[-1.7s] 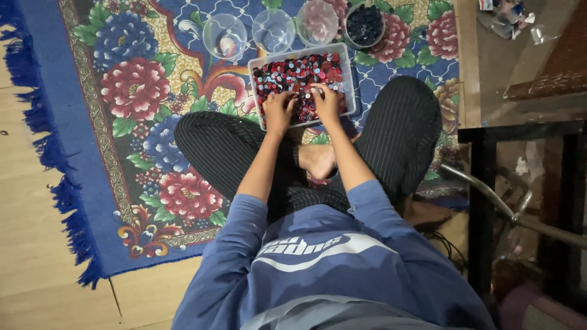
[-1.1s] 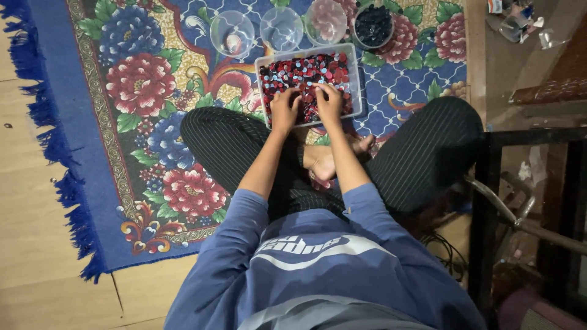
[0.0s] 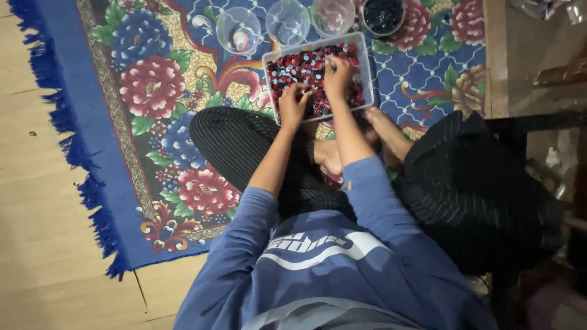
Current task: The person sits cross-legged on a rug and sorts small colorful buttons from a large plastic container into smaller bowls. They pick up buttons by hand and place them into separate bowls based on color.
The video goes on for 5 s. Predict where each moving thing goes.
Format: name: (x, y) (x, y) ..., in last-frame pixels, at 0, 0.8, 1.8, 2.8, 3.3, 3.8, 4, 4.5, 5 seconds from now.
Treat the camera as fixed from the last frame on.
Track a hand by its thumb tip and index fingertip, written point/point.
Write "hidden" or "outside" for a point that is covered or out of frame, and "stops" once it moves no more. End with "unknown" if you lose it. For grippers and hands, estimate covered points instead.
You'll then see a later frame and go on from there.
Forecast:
left hand: (311, 92)/(306, 87) (306, 92)/(303, 88) (320, 88)/(319, 81) (316, 89)/(311, 79) (300, 81)/(296, 71) (312, 81)/(311, 75) (309, 81)/(310, 75) (309, 82)/(310, 75) (305, 85)/(309, 78)
right hand: (328, 60)/(326, 56) (360, 39)/(357, 32) (323, 66)/(326, 57) (315, 72)/(316, 67) (311, 77)/(315, 68) (315, 77)/(315, 68) (312, 80)/(313, 70) (316, 74)/(316, 70) (380, 0)/outside

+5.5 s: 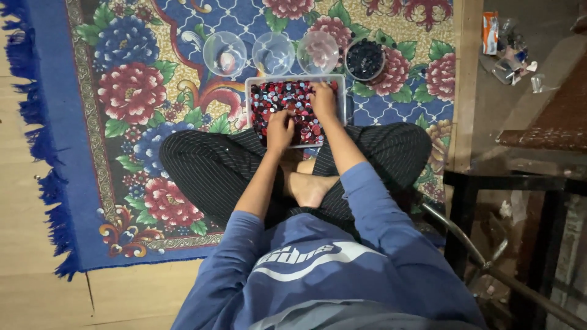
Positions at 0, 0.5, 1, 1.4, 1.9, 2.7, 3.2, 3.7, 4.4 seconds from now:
right hand: (310, 95)/(310, 86) (308, 101)/(307, 94) (314, 106)/(314, 102) (348, 67)/(355, 62) (298, 94)/(303, 81) (294, 109)/(292, 102) (301, 112)/(296, 101) (301, 114)/(297, 105) (312, 109)/(307, 102)

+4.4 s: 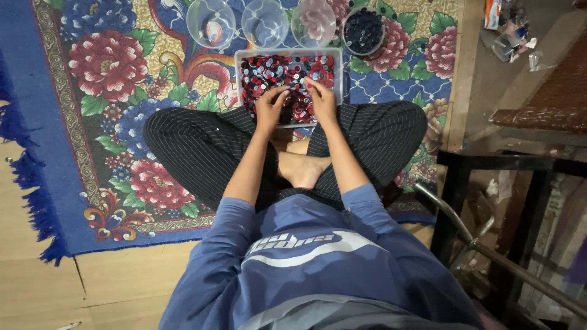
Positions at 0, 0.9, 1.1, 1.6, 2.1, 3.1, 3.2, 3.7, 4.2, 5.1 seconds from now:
left hand: (289, 92)/(290, 87) (291, 97)/(293, 93) (277, 82)/(273, 80) (280, 78)/(278, 76) (278, 90)/(277, 87) (281, 91)/(282, 90) (280, 90)/(281, 89) (280, 89)/(282, 89) (283, 94)/(282, 85) (227, 122)/(227, 122)
right hand: (308, 85)/(303, 77) (292, 98)/(294, 92) (294, 96)/(295, 91) (295, 96)/(295, 91) (304, 87)/(307, 83) (345, 56)/(341, 39) (351, 51)/(342, 38) (352, 51)/(342, 34) (320, 89)/(303, 83) (345, 113)/(346, 112)

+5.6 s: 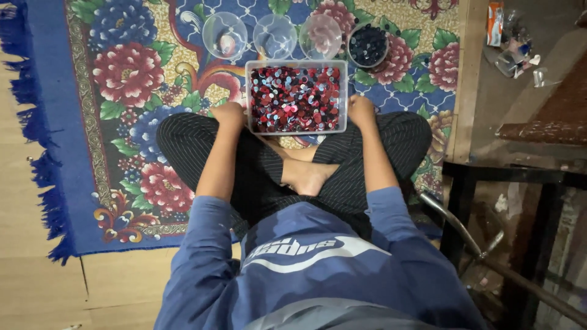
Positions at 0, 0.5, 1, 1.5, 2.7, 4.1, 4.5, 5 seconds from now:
left hand: (238, 110)/(235, 112) (251, 96)/(249, 98) (245, 94)/(244, 92) (296, 110)/(287, 90) (294, 102)/(294, 96) (285, 89)/(285, 81) (285, 89)/(286, 84) (292, 95)/(293, 89)
right hand: (348, 99)/(349, 104) (347, 83)/(347, 81) (329, 89)/(328, 76) (302, 101)/(304, 88) (309, 90)/(311, 88) (317, 86)/(315, 83) (355, 52)/(361, 46) (293, 96)/(295, 88)

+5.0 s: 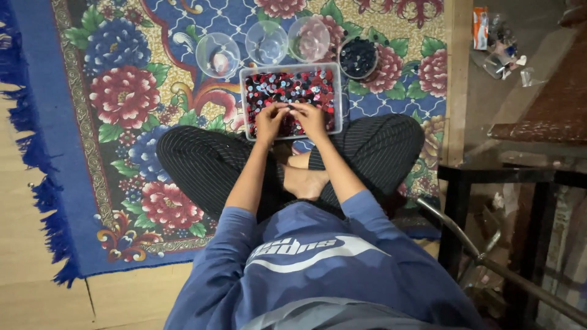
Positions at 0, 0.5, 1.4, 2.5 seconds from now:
left hand: (288, 109)/(288, 103) (297, 118)/(295, 106) (288, 109)/(287, 107) (289, 108)/(287, 108)
right hand: (289, 110)/(290, 102) (313, 94)/(315, 89) (301, 109)/(303, 100) (352, 60)/(358, 50)

